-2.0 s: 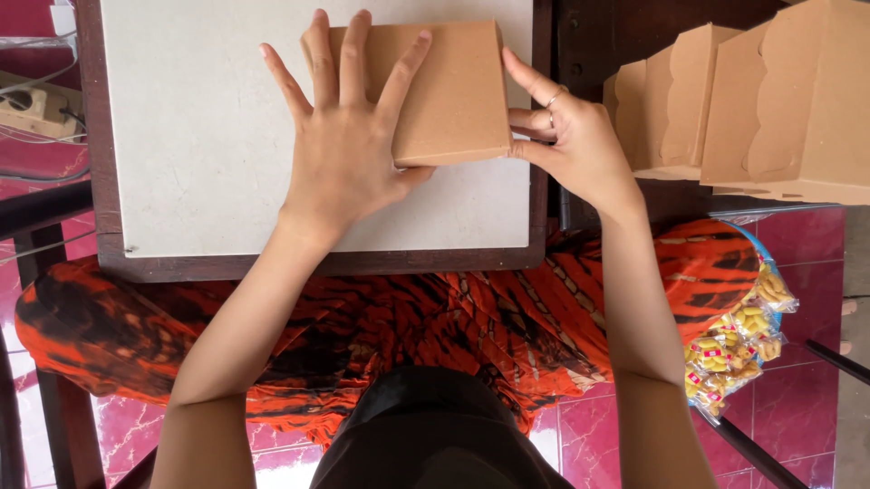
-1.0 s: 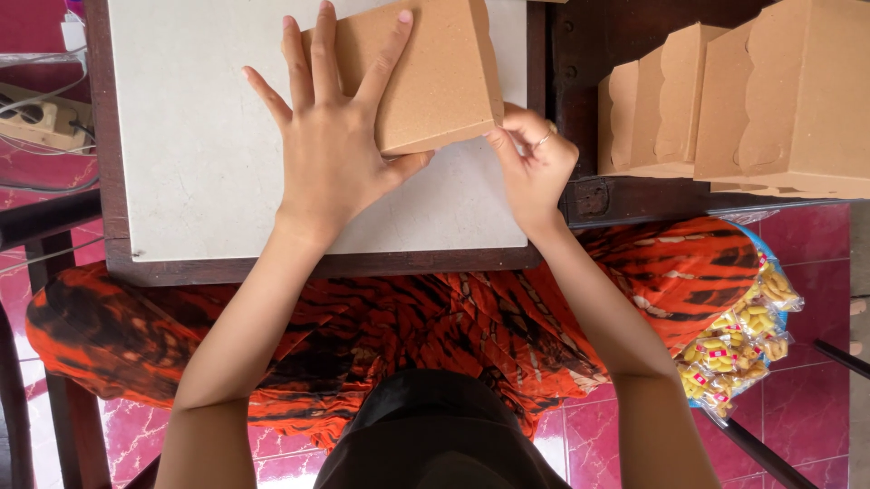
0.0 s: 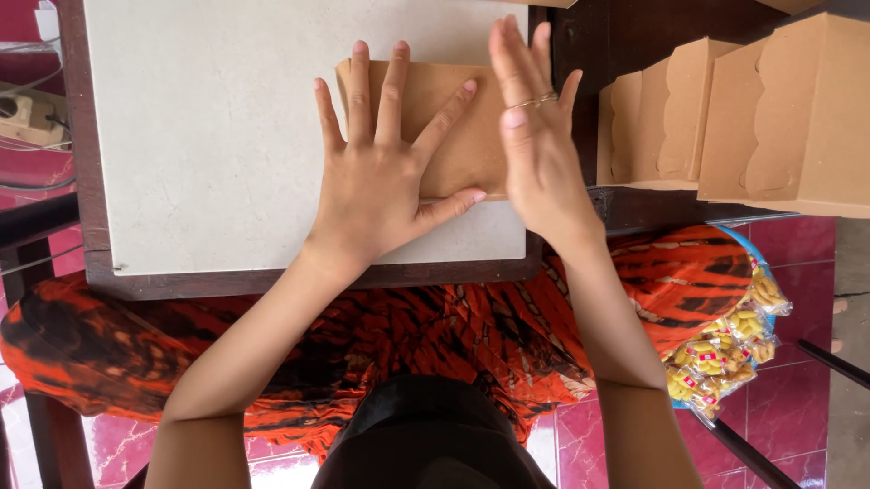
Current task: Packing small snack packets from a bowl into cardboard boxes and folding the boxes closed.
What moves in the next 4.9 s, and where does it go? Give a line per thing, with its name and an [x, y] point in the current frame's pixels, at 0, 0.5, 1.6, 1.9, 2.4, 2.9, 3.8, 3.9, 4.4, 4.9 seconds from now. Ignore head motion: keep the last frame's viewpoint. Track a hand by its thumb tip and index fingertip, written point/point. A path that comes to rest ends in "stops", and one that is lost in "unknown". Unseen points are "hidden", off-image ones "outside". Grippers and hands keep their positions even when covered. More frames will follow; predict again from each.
brown cardboard box: [432, 132] [436, 128] [440, 130] [438, 129] [440, 129] [437, 127] [432, 114] [432, 114] [416, 117] [585, 40]
left hand: [491, 195]/[472, 85] [488, 187]/[460, 77] [408, 120]/[373, 45] [446, 130]/[395, 48] [470, 200]/[445, 74] [465, 187]/[442, 72] [428, 184]/[433, 67] [424, 184]/[432, 67] [385, 191]/[427, 89] [501, 191]/outside
right hand: [512, 112]/[499, 28] [476, 121]/[472, 53] [492, 109]/[485, 53] [467, 132]/[464, 88] [459, 144]/[443, 107] [457, 144]/[439, 122] [488, 130]/[461, 102] [488, 127]/[459, 102] [448, 192]/[446, 110] [625, 130]/[681, 78]

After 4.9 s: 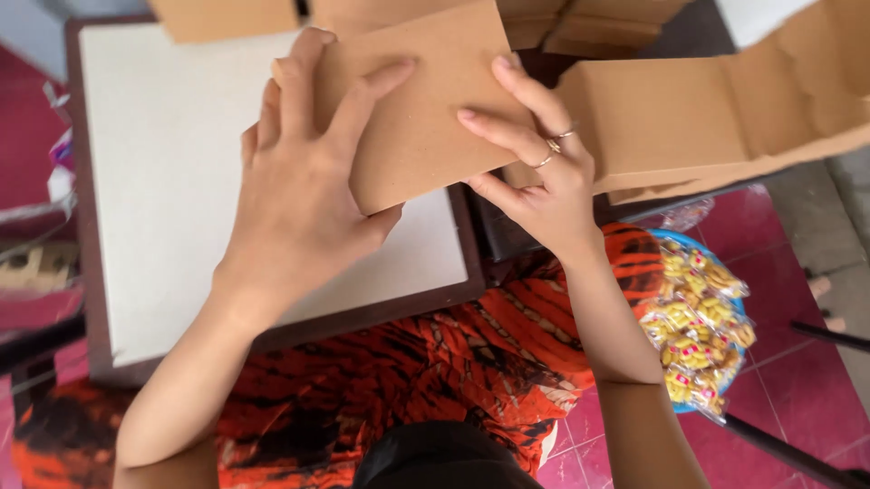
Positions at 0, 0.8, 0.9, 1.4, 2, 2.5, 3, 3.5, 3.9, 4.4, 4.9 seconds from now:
brown cardboard box: [408, 106] [653, 79] [652, 78] [674, 86] stops
brown cardboard box: hidden outside outside outside outside outside outside outside outside [221, 50] [344, 163]
stack of two cardboard boxes: [395, 75] [395, 75] [395, 75] [395, 75] [395, 75] [390, 62] [396, 55] [313, 93] [177, 107] [161, 131] [161, 131]
left hand: [386, 209]/[404, 72] [713, 174]/[729, 21] [710, 177]/[760, 32] [694, 153]/[766, 81] [449, 66]/[480, 22] [370, 9]/outside [376, 18]/outside [289, 65]/outside [131, 50]/outside [165, 166]/[98, 71] [273, 147]/[275, 138]
right hand: [464, 154]/[470, 114] [692, 150]/[743, 107] [688, 150]/[740, 106] [689, 154]/[768, 103] [437, 166]/[441, 114] [423, 64]/outside [417, 65]/outside [348, 118]/[399, 17] [247, 125]/[262, 2] [327, 146]/[341, 57] [497, 146]/[462, 193]

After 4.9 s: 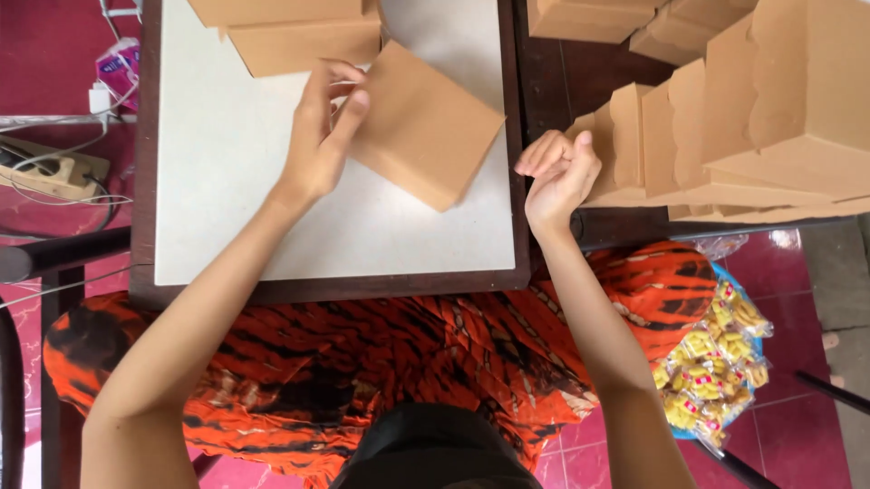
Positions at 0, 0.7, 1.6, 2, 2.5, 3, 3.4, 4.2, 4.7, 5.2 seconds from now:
brown cardboard box: [421, 125] [423, 134] [429, 132] [429, 129] [425, 139] [417, 151] [419, 154] [408, 151] [414, 168] [422, 174]
left hand: [362, 93]/[361, 85] [444, 222]/[445, 148] [428, 219]/[437, 133] [428, 204]/[427, 143] [350, 114]/[374, 94] [315, 73]/[359, 51] [336, 83]/[303, 30] [367, 155]/[376, 99] [360, 153]/[382, 140] [366, 164]/[383, 159]
right hand: [589, 136]/[536, 179] [515, 131]/[492, 138] [507, 151]/[506, 97] [482, 152]/[522, 94] [494, 162]/[546, 105] [475, 151]/[480, 136] [443, 169]/[405, 140] [421, 189]/[399, 123] [421, 166]/[409, 149] [409, 164]/[412, 160]

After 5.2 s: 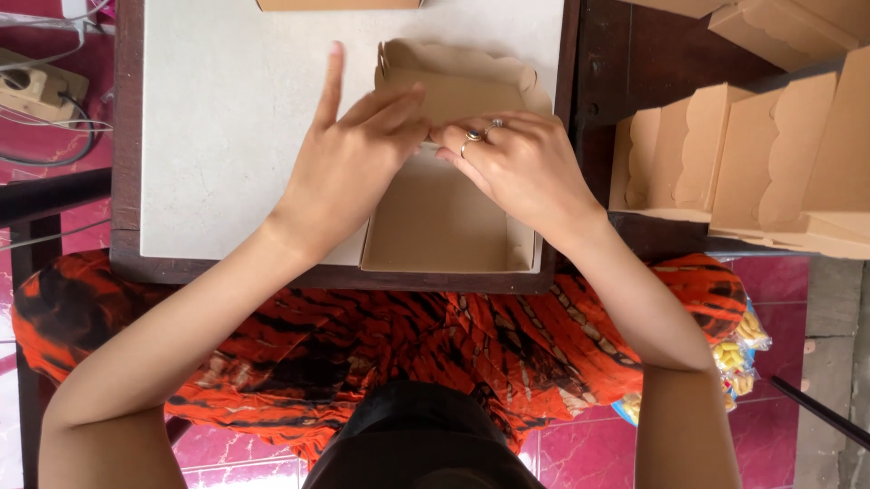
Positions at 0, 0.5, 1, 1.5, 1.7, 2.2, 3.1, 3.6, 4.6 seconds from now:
brown cardboard box: [455, 156] [459, 149] [463, 155] [461, 156] [459, 154] [459, 156] [427, 160] stops
left hand: [392, 136]/[412, 133] [412, 120]/[403, 140] [425, 132]/[414, 142] [416, 120]/[413, 149] [417, 127]/[409, 144] [415, 126]/[408, 153] [425, 133]/[413, 154] [414, 140]/[410, 148] [439, 133]/[430, 147]
right hand: [444, 145]/[449, 143] [445, 138]/[442, 134] [440, 136]/[442, 140] [444, 128]/[444, 143] [438, 134]/[436, 133] [442, 131]/[459, 148] [437, 139]/[453, 157] [444, 163]/[448, 136] [460, 152]/[467, 138]

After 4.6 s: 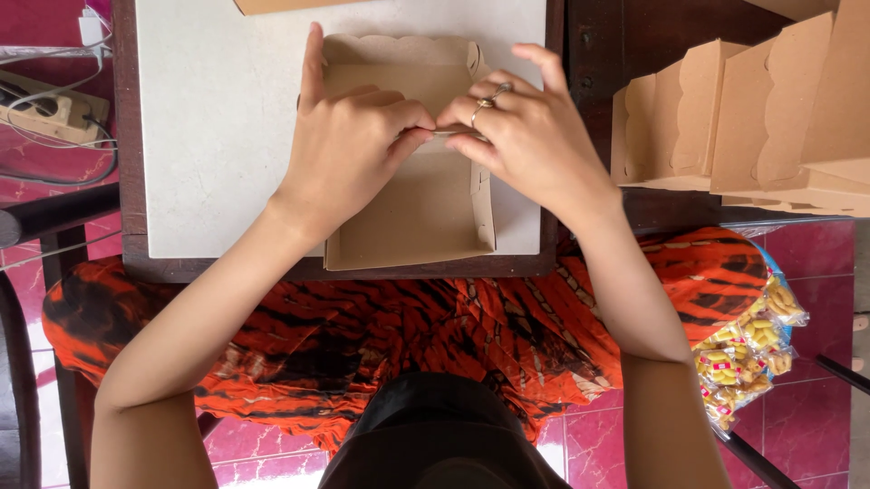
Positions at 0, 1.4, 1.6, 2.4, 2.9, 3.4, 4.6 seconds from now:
brown cardboard box: [408, 147] [408, 148] [409, 148] [427, 146] [444, 139] [458, 138] [436, 156]
left hand: [425, 119]/[416, 134] [456, 128]/[442, 140] [434, 116]/[436, 147] [433, 110]/[438, 132] [400, 112]/[416, 129] [427, 117]/[433, 120] [493, 139]/[585, 103]
right hand: [446, 136]/[452, 121] [482, 139]/[482, 128] [479, 121]/[490, 138] [458, 104]/[471, 129] [441, 134]/[449, 124] [448, 116]/[466, 125] [436, 132]/[496, 61]

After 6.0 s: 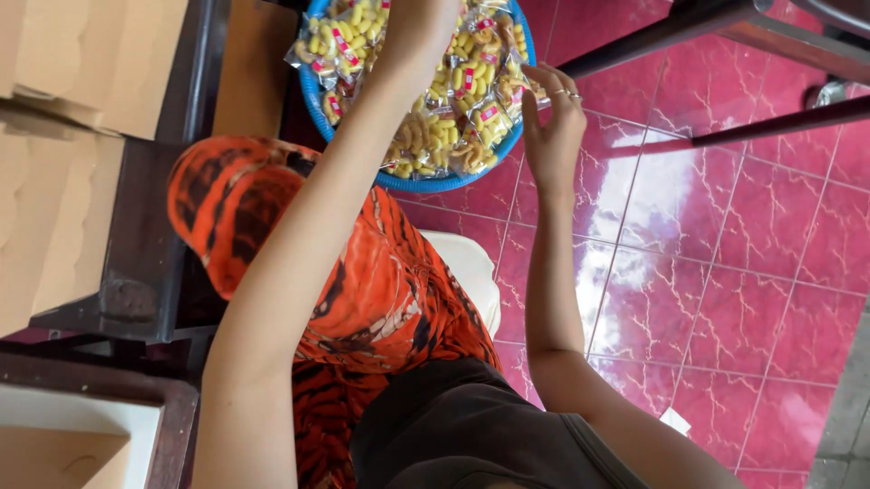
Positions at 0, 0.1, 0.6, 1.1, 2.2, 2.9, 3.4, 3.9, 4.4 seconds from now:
clear packet of yellow snacks: [472, 79] [472, 79] [472, 79] [478, 94] [411, 73] [445, 55] [456, 71] [478, 72] [493, 81]
left hand: outside [479, 17]/[481, 10] [441, 118]/[454, 90] [469, 126]/[463, 84] [415, 90]/[391, 60] [462, 48]/[451, 53] [465, 69]/[458, 84] [486, 75]/[468, 95] [499, 88]/[481, 81]
right hand: [530, 91]/[526, 69] [523, 103]/[522, 77] [483, 139]/[505, 122] [472, 122]/[490, 114] [473, 106]/[484, 94] [482, 83]/[496, 72] [482, 101]/[479, 85] [529, 106]/[515, 73] [504, 96]/[508, 85]

